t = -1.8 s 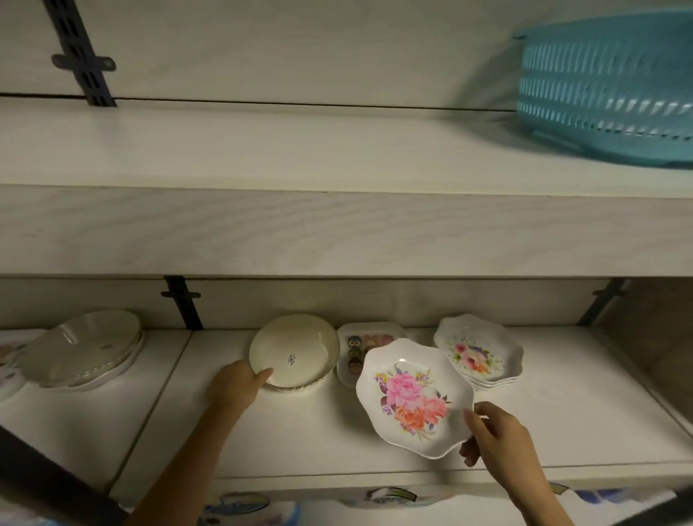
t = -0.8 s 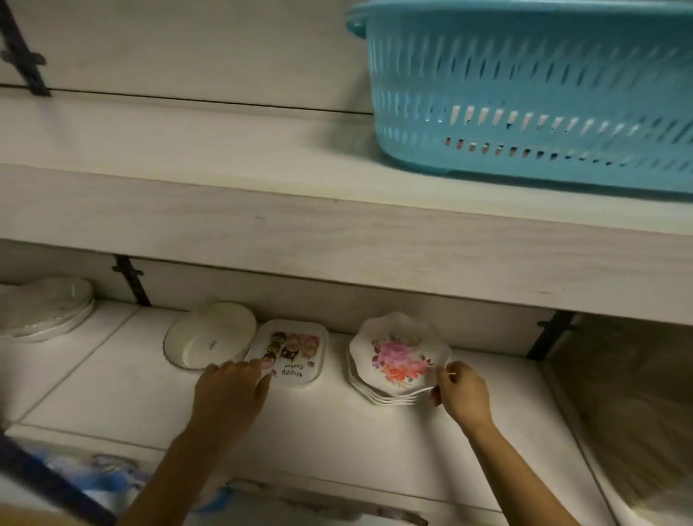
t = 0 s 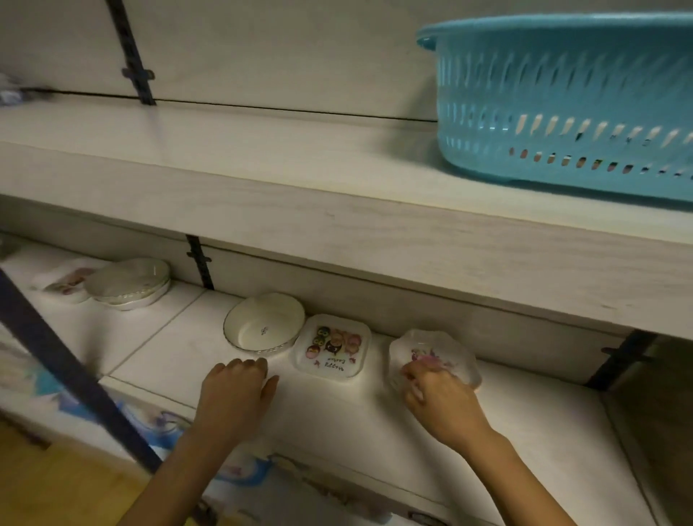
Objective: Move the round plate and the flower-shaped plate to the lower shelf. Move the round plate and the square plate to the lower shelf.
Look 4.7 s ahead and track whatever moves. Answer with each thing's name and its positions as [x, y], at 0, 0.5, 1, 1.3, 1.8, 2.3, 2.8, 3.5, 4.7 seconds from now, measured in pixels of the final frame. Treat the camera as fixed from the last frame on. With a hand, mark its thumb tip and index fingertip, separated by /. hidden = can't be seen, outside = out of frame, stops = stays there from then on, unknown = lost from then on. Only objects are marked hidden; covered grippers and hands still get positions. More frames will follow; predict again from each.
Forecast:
square plate with owls: [67, 280] [67, 280] [67, 280] [67, 280] [67, 280] [67, 280] [67, 280] outside outside
left hand: [278, 372]/[264, 380] [153, 408]/[141, 419] outside outside outside outside outside outside outside
right hand: [403, 380]/[401, 367] [258, 392]/[253, 373] [29, 406]/[34, 398] outside outside [58, 295]/[52, 306] [63, 287]/[87, 297] outside outside

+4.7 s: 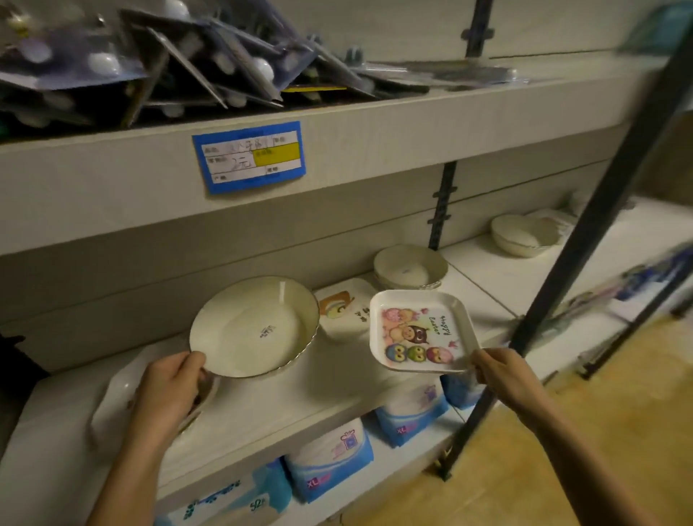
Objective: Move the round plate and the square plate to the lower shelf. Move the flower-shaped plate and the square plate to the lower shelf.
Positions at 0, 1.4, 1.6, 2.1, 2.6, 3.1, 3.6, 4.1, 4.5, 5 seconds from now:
round cream plate: [256, 326] [643, 292] [620, 266] [555, 229] [520, 231] stops
square plate with owls: [423, 331] outside outside [656, 229] [610, 214] [570, 218] [549, 227] [556, 221] stops
left hand: [202, 353]/[206, 376] [629, 294]/[644, 313] [611, 267]/[623, 285] [547, 237]/[568, 245] [519, 237]/[523, 249] [542, 234]/[545, 243] [561, 238]/[561, 249] [570, 256]/[574, 258] [600, 269]/[599, 276] [559, 367]/[559, 388]
right hand: [467, 347]/[460, 370] outside outside outside [644, 213]/[664, 218] [607, 210]/[605, 222] [581, 220]/[584, 230] [602, 213]/[596, 220] [615, 239]/[597, 246] [612, 311]/[593, 317]

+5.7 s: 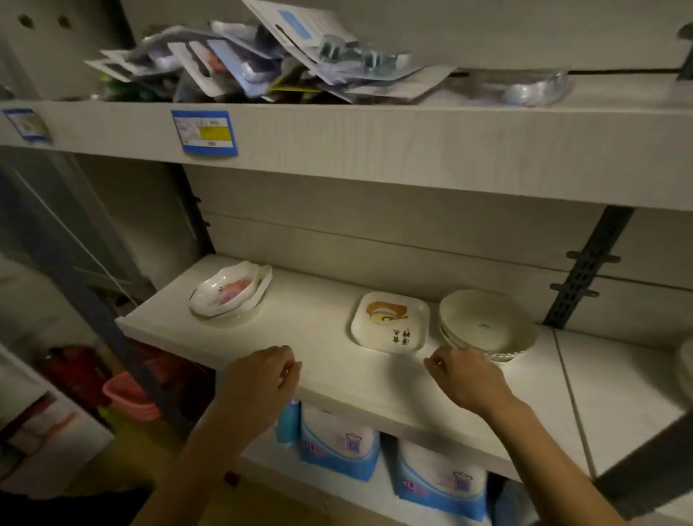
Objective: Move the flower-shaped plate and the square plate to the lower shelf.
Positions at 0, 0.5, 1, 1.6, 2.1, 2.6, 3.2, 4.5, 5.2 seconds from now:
square plate with orange picture and Chinese characters: [390, 322] [390, 322] [381, 316] [346, 325] [336, 331] [388, 397] outside outside outside
flower-shaped plate with pink flowers: [225, 290] [225, 290] [225, 290] [225, 289] [212, 281] [281, 312] [534, 492] outside outside
left hand: [305, 359]/[293, 370] [252, 319]/[243, 328] [205, 292]/[201, 300] [198, 305]/[188, 312] [180, 280]/[178, 289] [241, 304]/[233, 311] [457, 445]/[452, 467] outside outside
right hand: [425, 354]/[432, 364] [417, 343]/[426, 347] [399, 325]/[401, 342] [367, 346]/[352, 366] [354, 359]/[335, 381] [405, 453]/[386, 466] outside outside outside

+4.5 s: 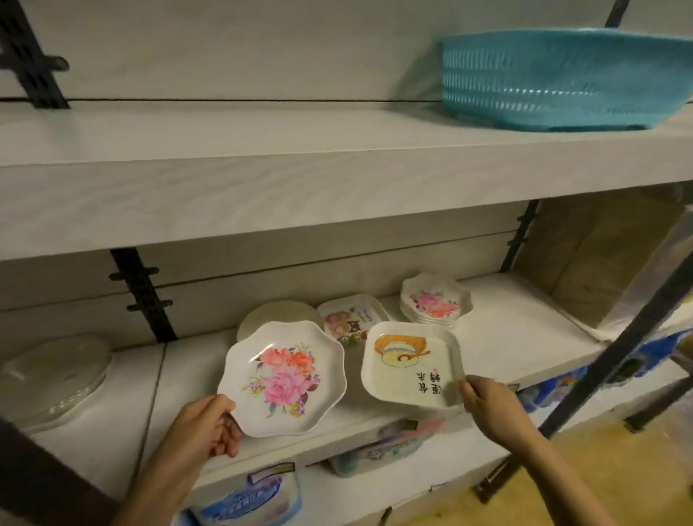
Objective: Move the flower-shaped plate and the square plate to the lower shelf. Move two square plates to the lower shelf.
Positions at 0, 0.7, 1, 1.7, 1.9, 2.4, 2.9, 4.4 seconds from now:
square plate with orange picture and Chinese characters: [413, 364] [357, 320] stops
flower-shaped plate with pink flowers: [283, 379] [274, 363] [290, 349] [418, 301] [424, 296] [432, 295] stops
left hand: [233, 403]/[240, 419] [241, 395]/[259, 407] [258, 375]/[276, 392] [406, 312]/[422, 318] [415, 305]/[428, 308] [429, 295]/[438, 310] [432, 322]/[420, 327] outside
right hand: [457, 380]/[460, 406] [392, 310]/[396, 320] [392, 312]/[400, 320] [520, 305]/[517, 310] [536, 301]/[532, 307] [542, 294]/[547, 298] [501, 306]/[494, 313] outside

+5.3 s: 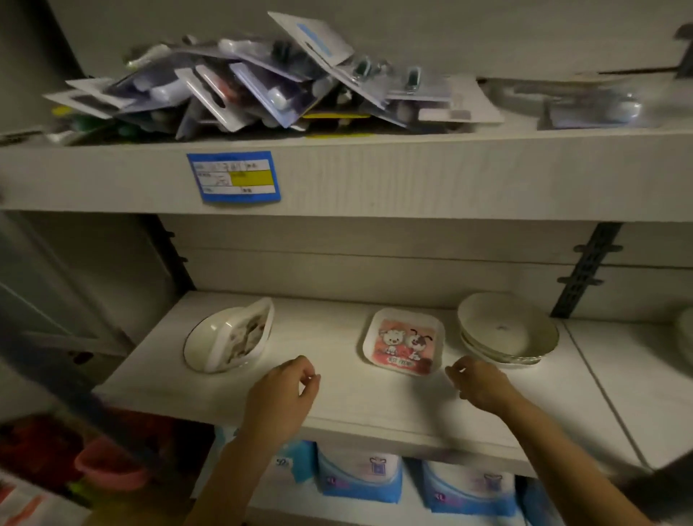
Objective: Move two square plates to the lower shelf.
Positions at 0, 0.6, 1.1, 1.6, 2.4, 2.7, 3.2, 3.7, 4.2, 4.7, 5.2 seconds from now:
square pink plate with cat and dog: [404, 342] [398, 354] [393, 363] [403, 370] outside outside hidden outside outside outside outside
square plate with giraffe: [243, 335] [243, 335] [244, 334] [259, 325] [461, 406] [615, 502] outside outside outside outside outside
left hand: [318, 369]/[315, 374] [213, 338]/[216, 347] [217, 353]/[212, 352] [222, 325]/[223, 326] [405, 384]/[404, 376] [550, 474]/[547, 463] outside outside outside outside outside
right hand: [446, 367]/[451, 372] [423, 383]/[431, 385] [428, 393]/[432, 392] [441, 402]/[446, 402] outside outside unknown

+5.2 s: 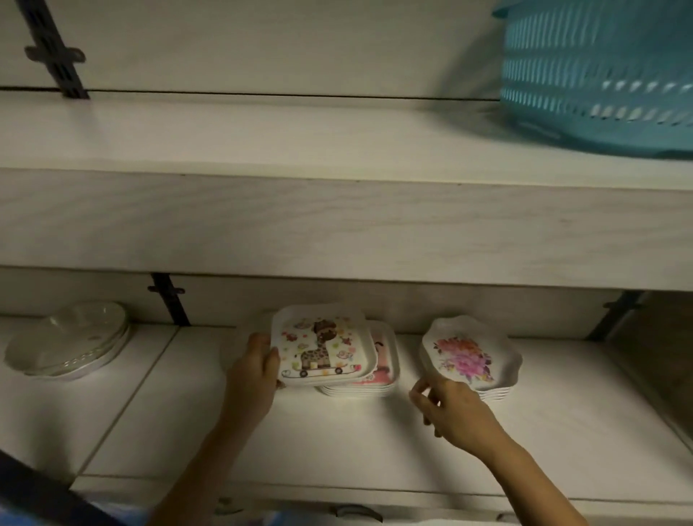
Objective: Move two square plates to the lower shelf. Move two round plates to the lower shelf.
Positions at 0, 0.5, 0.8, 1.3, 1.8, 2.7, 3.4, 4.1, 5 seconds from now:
square plate with giraffe: [323, 344] [356, 349] [360, 343] stops
round cream plate: [67, 337] [67, 337] [67, 337] [67, 337] [67, 337] [67, 337] [67, 337] [45, 332] outside
round cream plate: hidden hidden hidden hidden hidden [84, 367] [84, 367] [84, 367] [37, 330]
left hand: [272, 347]/[274, 343] [317, 344]/[310, 339] [319, 345]/[313, 350] [199, 443]/[193, 458] outside outside outside outside outside
right hand: [410, 389]/[411, 394] [454, 425]/[454, 441] [440, 424]/[439, 439] [302, 416]/[304, 428] outside outside [66, 352]/[89, 364] [59, 341]/[45, 364] outside

